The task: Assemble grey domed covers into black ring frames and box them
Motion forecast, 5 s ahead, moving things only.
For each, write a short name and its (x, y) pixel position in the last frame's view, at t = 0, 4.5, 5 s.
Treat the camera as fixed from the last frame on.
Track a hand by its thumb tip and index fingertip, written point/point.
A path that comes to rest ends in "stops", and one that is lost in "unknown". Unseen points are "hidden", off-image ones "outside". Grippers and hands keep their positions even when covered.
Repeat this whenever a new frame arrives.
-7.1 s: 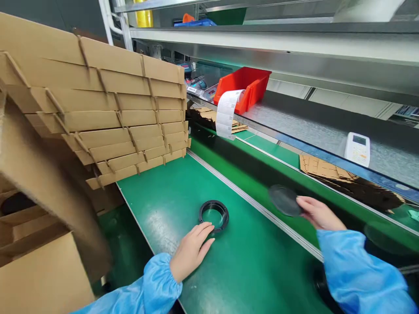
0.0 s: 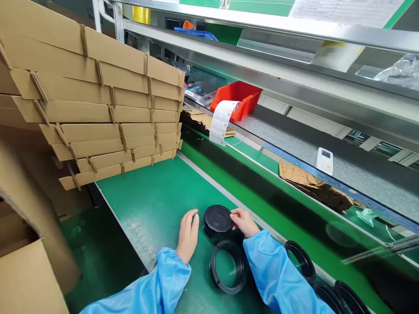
grey domed cover: hidden (388, 266) (351, 237)
right hand: (225, 212)/(227, 215) (359, 223)/(344, 224) unknown

